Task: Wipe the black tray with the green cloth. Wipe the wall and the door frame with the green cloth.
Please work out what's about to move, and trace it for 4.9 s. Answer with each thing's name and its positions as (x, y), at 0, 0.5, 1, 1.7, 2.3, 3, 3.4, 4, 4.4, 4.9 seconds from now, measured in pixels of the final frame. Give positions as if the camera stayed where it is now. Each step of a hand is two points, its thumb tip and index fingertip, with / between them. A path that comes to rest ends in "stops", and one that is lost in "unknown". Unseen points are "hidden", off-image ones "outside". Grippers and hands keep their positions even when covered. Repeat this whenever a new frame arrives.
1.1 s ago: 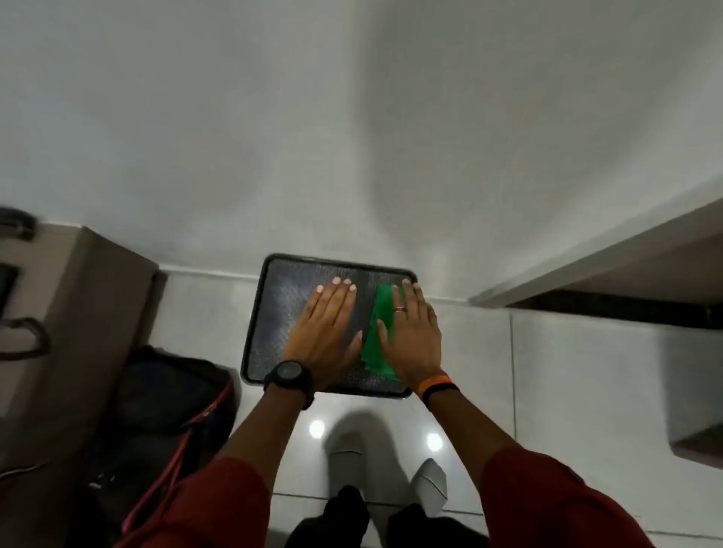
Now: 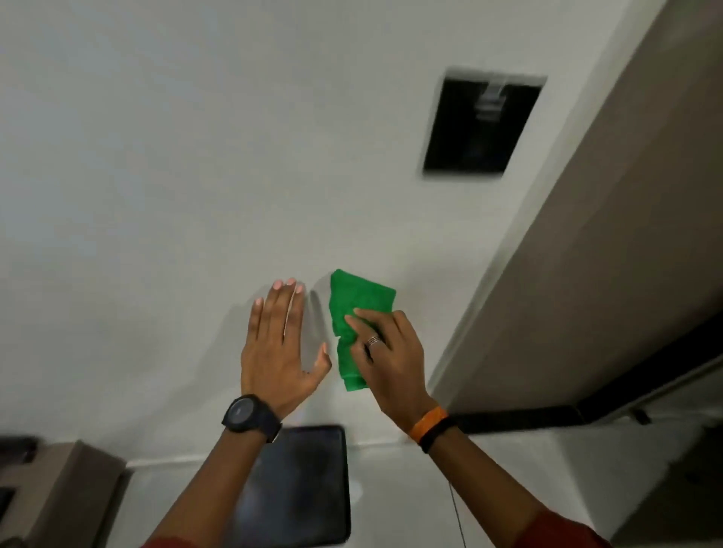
green cloth: (359, 325) outside hidden hidden outside outside outside outside outside outside
left hand: (323, 341)/(294, 288) outside unknown
right hand: (357, 330)/(353, 316) outside unknown

